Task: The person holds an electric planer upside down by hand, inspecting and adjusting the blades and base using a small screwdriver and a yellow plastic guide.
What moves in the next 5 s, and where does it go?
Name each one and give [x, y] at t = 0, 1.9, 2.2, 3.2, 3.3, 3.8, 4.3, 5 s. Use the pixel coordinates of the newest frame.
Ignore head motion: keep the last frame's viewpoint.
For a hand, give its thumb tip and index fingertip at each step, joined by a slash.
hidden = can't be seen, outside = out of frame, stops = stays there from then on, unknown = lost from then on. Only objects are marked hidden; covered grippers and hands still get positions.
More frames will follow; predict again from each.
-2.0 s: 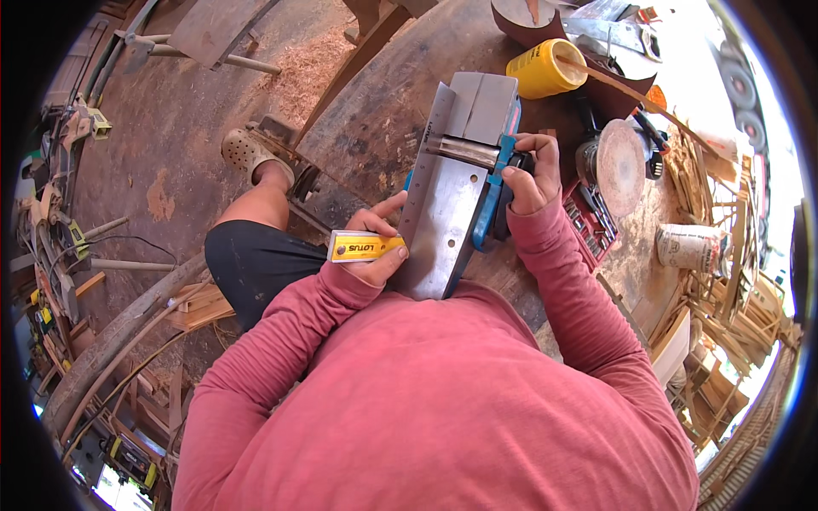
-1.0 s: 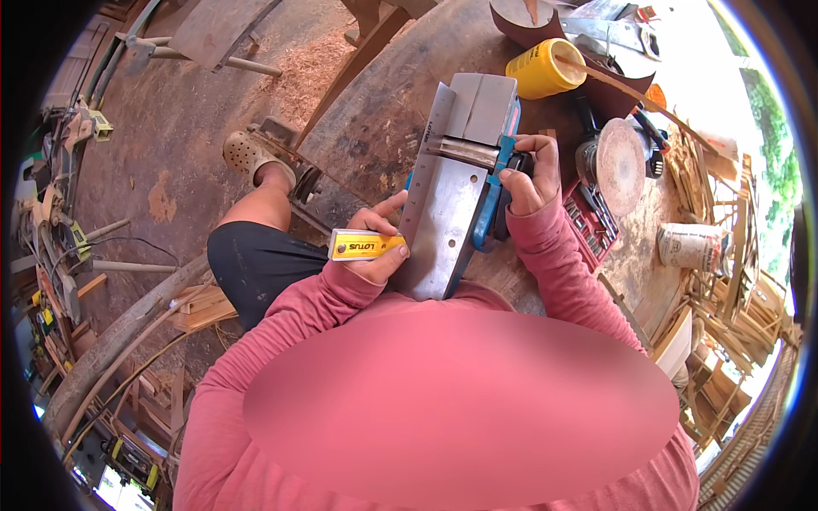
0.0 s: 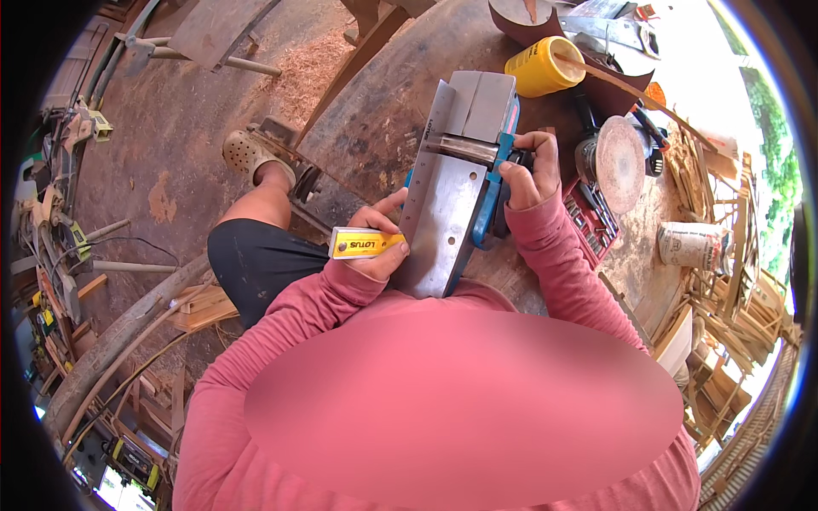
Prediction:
blue electric planer: [455, 181] [468, 175] [469, 174] [469, 188] [468, 189] [469, 190] [469, 190] [470, 171]
try square with yellow handle and steel blade: [380, 243] [370, 148] [417, 151] [442, 181] [441, 180] [442, 181] [443, 181] [395, 178]
small wooden block: [547, 130] [552, 142] [534, 133] [426, 88] [426, 89] [426, 83] [426, 90] hidden
left hand: [403, 247]/[392, 229] [389, 155]/[382, 152] [423, 165]/[426, 141] [469, 212]/[460, 139] [468, 211]/[459, 140] [468, 212]/[460, 139] [471, 211]/[463, 141] [415, 179]/[407, 155]
right hand: [503, 172]/[508, 169] [535, 166]/[546, 134] [539, 168]/[545, 117] [430, 93]/[408, 36] [431, 92]/[406, 35] [433, 94]/[409, 42] [433, 96]/[411, 50] [539, 177]/[548, 137]

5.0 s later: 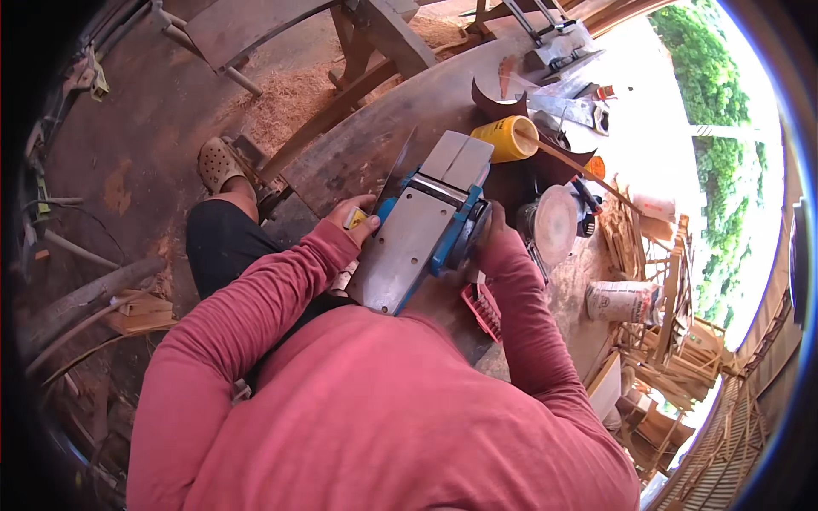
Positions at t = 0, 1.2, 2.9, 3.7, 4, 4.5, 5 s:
try square with yellow handle and steel blade: [358, 217] [357, 233] [350, 249] stops
left hand: [376, 221]/[371, 198] [355, 231]/[365, 228] [346, 251]/[356, 244] stops
right hand: [483, 232]/[495, 199] [469, 206]/[475, 175] unknown

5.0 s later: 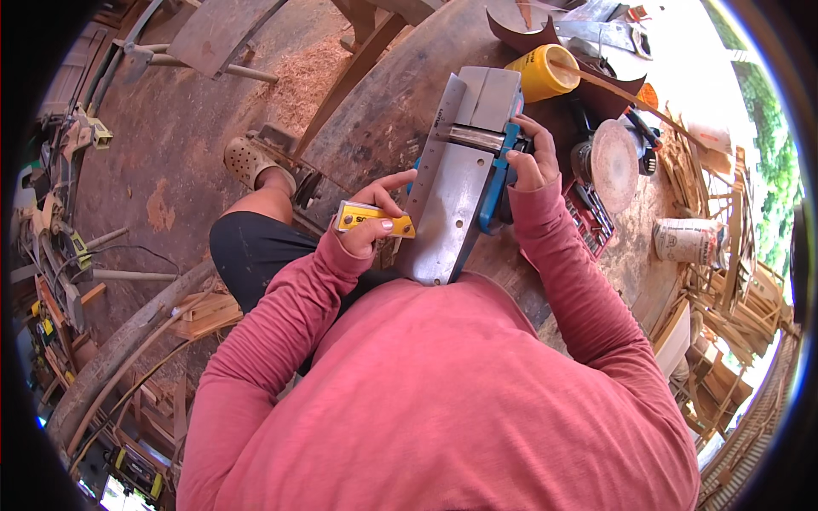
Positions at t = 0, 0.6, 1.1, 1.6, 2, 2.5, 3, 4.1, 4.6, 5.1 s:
try square with yellow handle and steel blade: [389, 222] [387, 222] [388, 221] [389, 221] [389, 220] [390, 219] [392, 217] [386, 166] stops
left hand: [384, 228]/[395, 218] [384, 228]/[395, 215] [382, 227]/[393, 216] [382, 228]/[393, 216] [381, 227]/[394, 216] [381, 225]/[395, 211] [386, 218]/[398, 210] [385, 161]/[389, 153] [390, 159]/[393, 155] [392, 162]/[398, 155]
right hand: [511, 159]/[514, 125] [512, 155]/[514, 126] [512, 156]/[513, 129] [508, 157]/[509, 136] [508, 155]/[509, 135] [509, 155]/[510, 132] [523, 179]/[531, 167] [431, 100]/[415, 36] [432, 101]/[418, 40] [449, 88]/[446, 21]

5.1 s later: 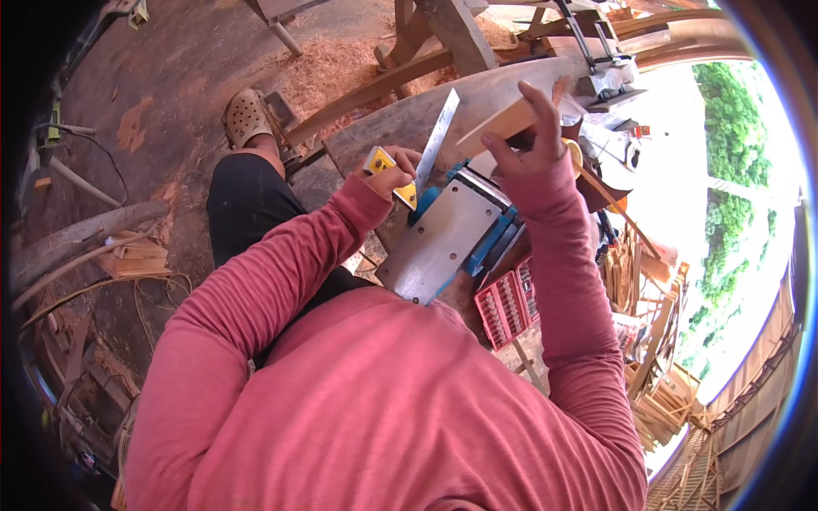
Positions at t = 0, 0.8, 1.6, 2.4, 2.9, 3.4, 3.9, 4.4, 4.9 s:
blue electric planer: [451, 226] [451, 226] [451, 226] [452, 208] [444, 202] stops
try square with yellow handle and steel blade: [397, 184] [398, 186] [396, 201] [403, 250] stops
small wooden block: [497, 128] [507, 142] [578, 197] hidden hidden hidden hidden hidden hidden
left hand: [403, 181]/[410, 176] [403, 181]/[408, 178] [393, 198]/[403, 196] [399, 252]/[406, 249] stops
right hand: [490, 143]/[519, 92] [500, 159]/[521, 102] [573, 200]/[607, 163] [506, 212]/[518, 182] [498, 208]/[514, 179] stops

